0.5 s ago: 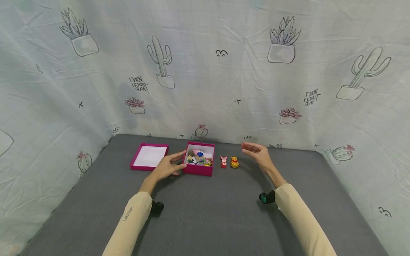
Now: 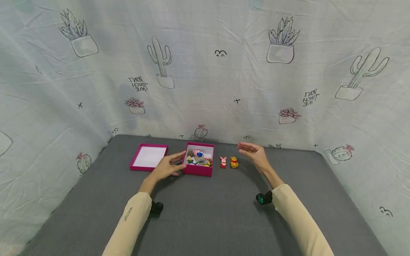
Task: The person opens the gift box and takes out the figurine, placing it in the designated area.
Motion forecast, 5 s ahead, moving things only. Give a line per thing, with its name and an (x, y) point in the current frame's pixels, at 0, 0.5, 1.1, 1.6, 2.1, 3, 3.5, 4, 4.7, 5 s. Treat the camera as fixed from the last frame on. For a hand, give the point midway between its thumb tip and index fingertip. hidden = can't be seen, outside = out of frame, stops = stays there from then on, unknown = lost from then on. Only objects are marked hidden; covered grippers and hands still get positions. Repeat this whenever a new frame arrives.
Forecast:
right hand: (239, 148) (234, 148) (230, 146) (219, 145) (207, 149) (197, 152) (197, 155) (194, 160) (192, 156) (194, 155)

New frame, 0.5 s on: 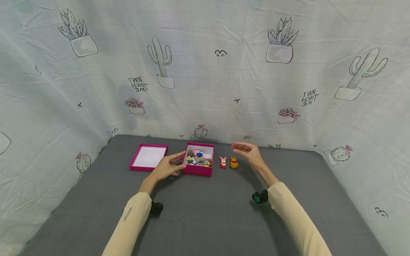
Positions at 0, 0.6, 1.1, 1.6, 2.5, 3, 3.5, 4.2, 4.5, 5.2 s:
right hand: (233, 148) (229, 146) (219, 145) (206, 149) (197, 152) (196, 155) (193, 160) (192, 156) (193, 155) (195, 157)

